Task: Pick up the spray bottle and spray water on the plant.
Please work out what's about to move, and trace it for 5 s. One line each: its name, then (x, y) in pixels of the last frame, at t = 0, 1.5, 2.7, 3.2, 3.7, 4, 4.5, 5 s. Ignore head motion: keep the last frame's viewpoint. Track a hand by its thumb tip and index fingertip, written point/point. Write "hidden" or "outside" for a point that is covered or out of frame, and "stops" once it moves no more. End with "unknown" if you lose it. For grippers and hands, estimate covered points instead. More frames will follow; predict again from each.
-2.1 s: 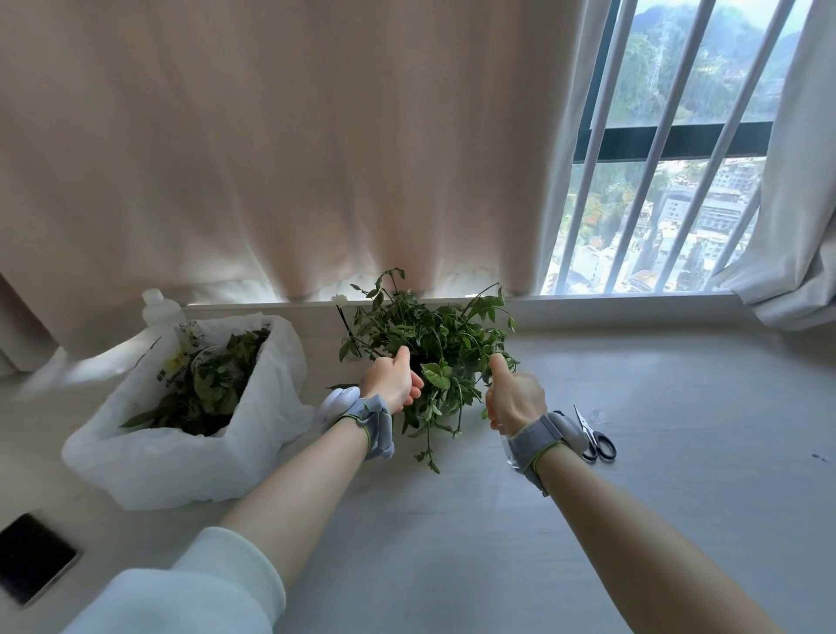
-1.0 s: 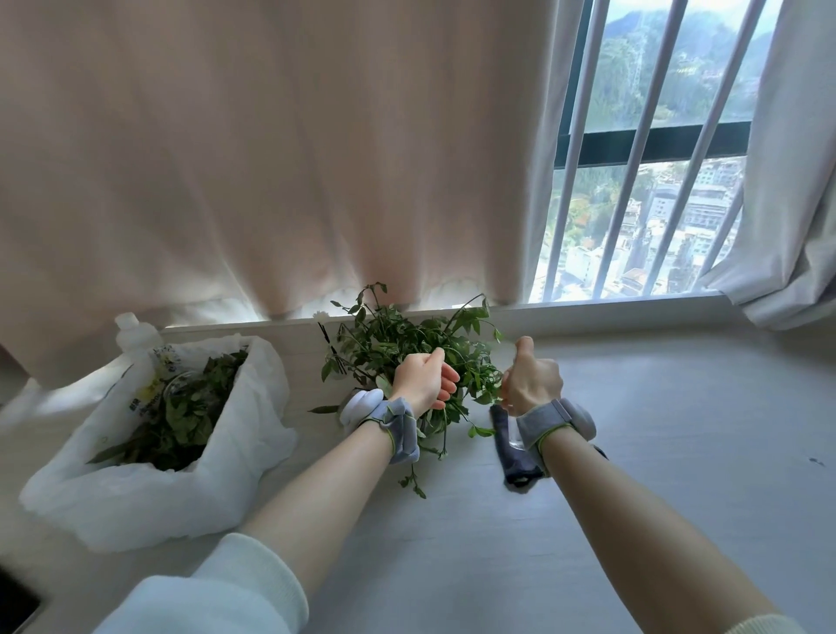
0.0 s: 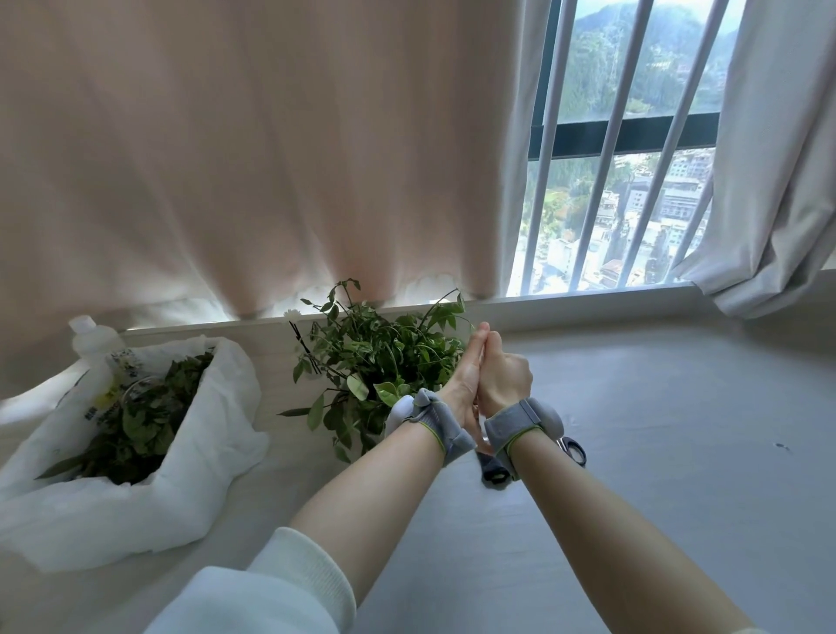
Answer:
small clear spray bottle: (481, 425) (459, 409) (400, 402) (387, 415) (380, 424) (368, 432) (343, 441) (353, 419)
left hand: (499, 320)/(520, 374) (453, 303)/(486, 358) (390, 311)/(429, 368) (378, 324)/(419, 381) (366, 332)/(411, 391) (356, 339)/(396, 396) (328, 352)/(373, 408) (331, 332)/(370, 376)
right hand: (491, 329)/(475, 371) (452, 309)/(446, 350) (390, 313)/(385, 349) (381, 320)/(373, 364) (373, 334)/(364, 376) (366, 344)/(354, 383) (341, 353)/(328, 393) (352, 338)/(347, 376)

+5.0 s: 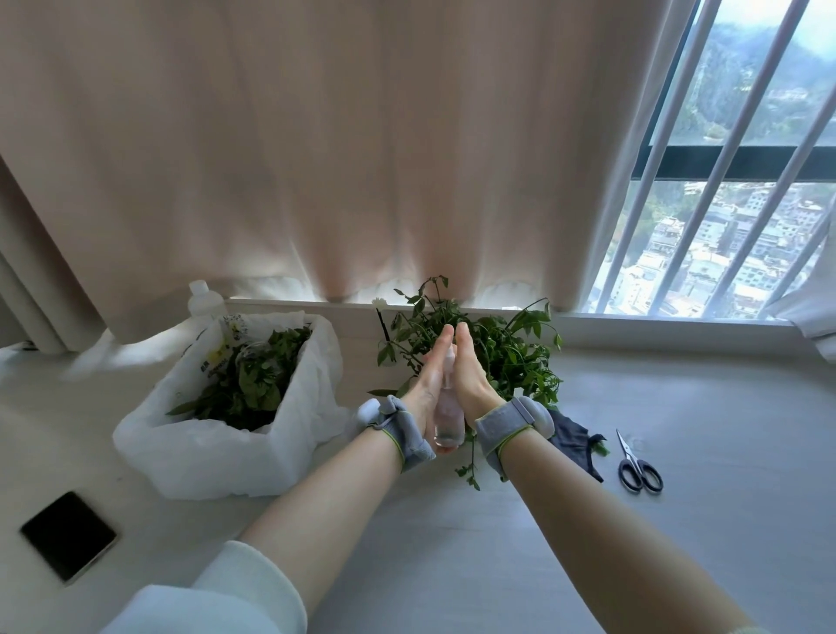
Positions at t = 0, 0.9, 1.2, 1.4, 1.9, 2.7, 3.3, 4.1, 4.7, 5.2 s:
small clear spray bottle: (448, 405) (419, 391) (423, 385) (425, 378) (410, 381) hidden hidden hidden hidden hidden
left hand: (453, 320)/(469, 368) (422, 326)/(435, 368) (419, 312)/(443, 362) (419, 309)/(442, 352) (405, 310)/(435, 354) (398, 306)/(404, 352) (400, 291)/(391, 345) (403, 281)/(396, 333) (388, 289)/(384, 339) (469, 329)/(455, 378)
right hand: (456, 330)/(433, 366) (466, 344)/(438, 370) (422, 382)/(408, 384) (415, 404)/(414, 375) (422, 370)/(429, 366) (495, 360)/(500, 361) (498, 367)/(499, 369) (491, 369)/(490, 372) (487, 366)/(486, 371) (508, 373)/(507, 378)

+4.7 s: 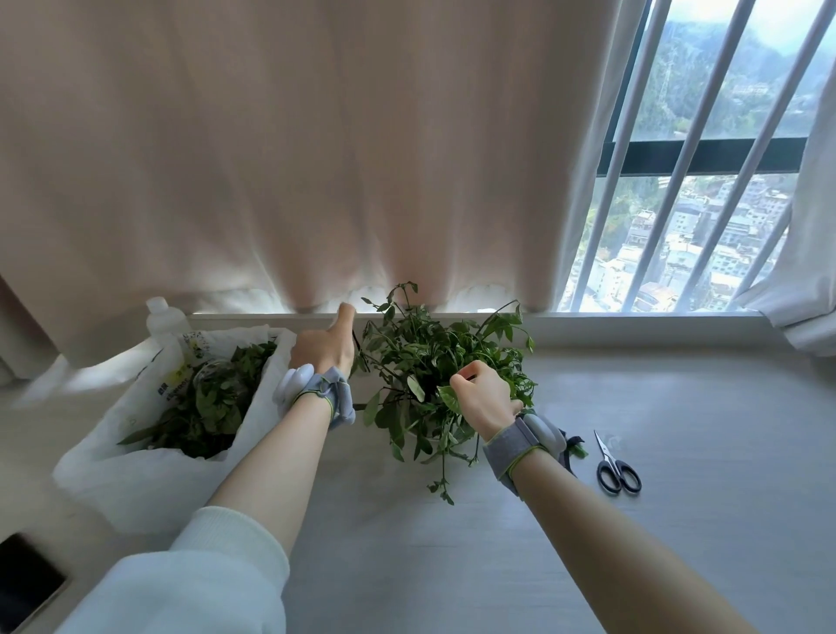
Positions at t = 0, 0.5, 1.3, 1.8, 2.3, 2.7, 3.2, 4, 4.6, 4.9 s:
left hand: (346, 300)/(346, 353) (431, 340)/(420, 391) (487, 286)/(468, 321) (442, 259)/(433, 302) (362, 285)/(352, 329) (359, 329)/(337, 371) (439, 308)/(406, 325) (453, 301)/(419, 316) (457, 278)/(429, 308) (425, 279)/(395, 308)
right hand: (456, 375)/(455, 380) (477, 382)/(477, 386) (544, 373)/(550, 373) (510, 356)/(518, 353) (486, 360)/(495, 355) (468, 362)/(480, 356) (478, 338)/(484, 331) (482, 343)/(484, 338) (486, 346)/(489, 342) (457, 354)/(469, 342)

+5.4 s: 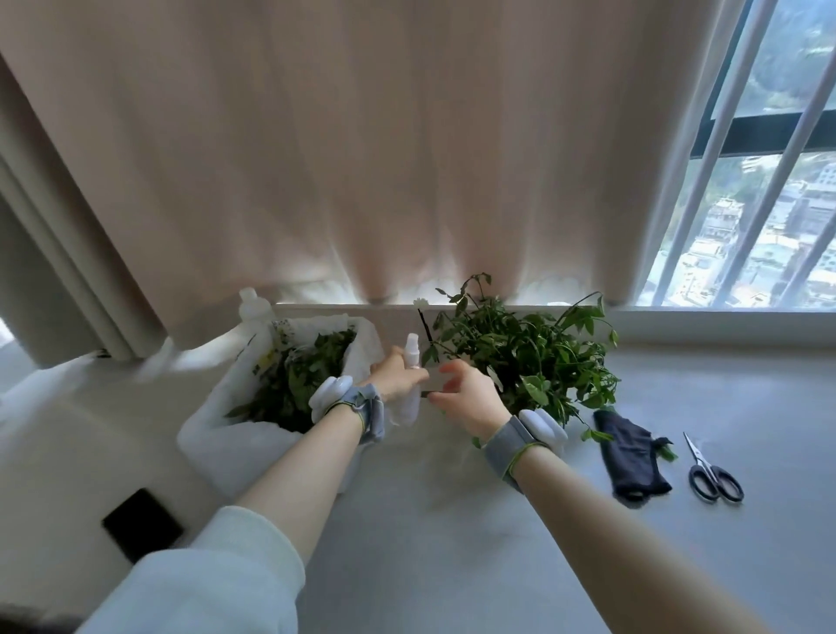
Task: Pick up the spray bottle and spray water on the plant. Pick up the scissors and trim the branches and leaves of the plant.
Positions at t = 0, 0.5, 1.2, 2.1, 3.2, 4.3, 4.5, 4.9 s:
small clear spray bottle: (409, 382) (504, 362) (714, 373) (731, 420) (725, 424) stops
black-handled scissors: (709, 475) (709, 475) (709, 475) (709, 475) (673, 451) (611, 401) (591, 402) (580, 400)
left hand: (427, 373)/(409, 365) (518, 321)/(494, 328) (657, 370)/(657, 376) (642, 451)/(638, 425) (603, 472)/(600, 477) (487, 526)/(474, 535) (462, 480)/(460, 487) (467, 450)/(463, 443)
right hand: (427, 393)/(437, 371) (479, 358)/(503, 357) (687, 366)/(702, 364) (711, 422)/(734, 419) (670, 468)/(669, 476) (606, 404)/(604, 387) (570, 406)/(580, 400) (564, 399)/(571, 398)

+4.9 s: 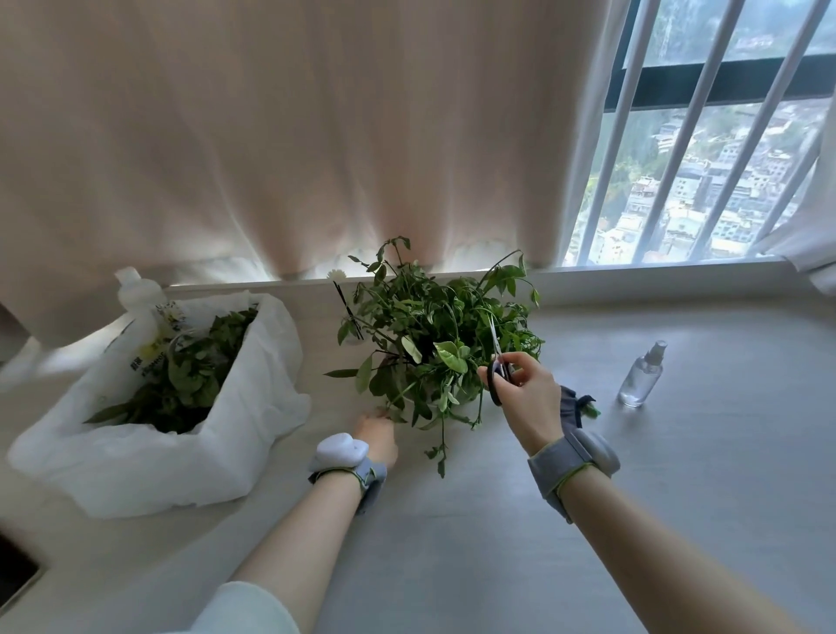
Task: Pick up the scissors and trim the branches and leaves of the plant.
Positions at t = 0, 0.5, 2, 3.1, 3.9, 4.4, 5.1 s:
black-handled scissors: (498, 365) (494, 362) (506, 363) (491, 332) (469, 346) (449, 373) (440, 375)
left hand: (387, 431)/(385, 424) (403, 398)/(411, 381) (431, 417)/(433, 402) (404, 446)/(418, 402) (422, 453)/(434, 408) (430, 476)/(425, 486) (342, 430)/(350, 412)
right hand: (483, 365)/(489, 364) (487, 366)/(490, 358) (500, 367)/(501, 358) (475, 322)/(483, 319) (452, 336)/(453, 339) (435, 365)/(431, 380) (424, 363)/(419, 378)

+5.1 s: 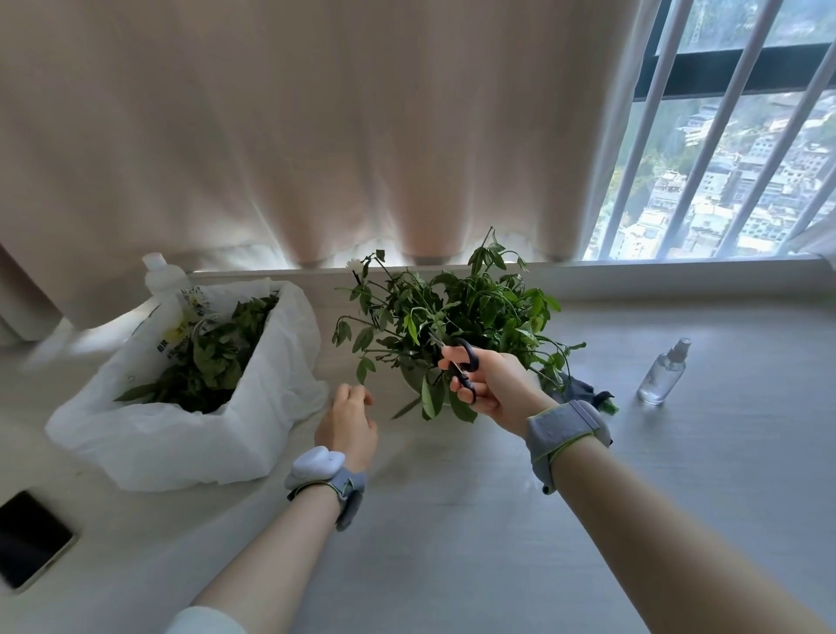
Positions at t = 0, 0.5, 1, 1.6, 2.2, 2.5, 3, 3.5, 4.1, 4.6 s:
black-handled scissors: (458, 365) (481, 357) (487, 354) (507, 351) (533, 346) (559, 331) (576, 334) (559, 337) (544, 354) (543, 373)
left hand: (360, 416)/(368, 399) (404, 418)/(418, 382) (405, 418)/(420, 385) (408, 420)/(433, 403) (470, 370)/(482, 356) (517, 335)/(528, 322) (523, 321)/(524, 292) (491, 299)/(496, 277) (498, 352)/(471, 292) (476, 347)/(462, 318)
right hand: (443, 352)/(438, 367) (468, 344)/(467, 352) (476, 342)/(474, 350) (498, 339)/(491, 344) (520, 329)/(522, 334) (549, 312)/(546, 323) (564, 315)/(561, 326) (548, 322)/(545, 329) (533, 338)/(528, 344) (528, 359)/(526, 371)

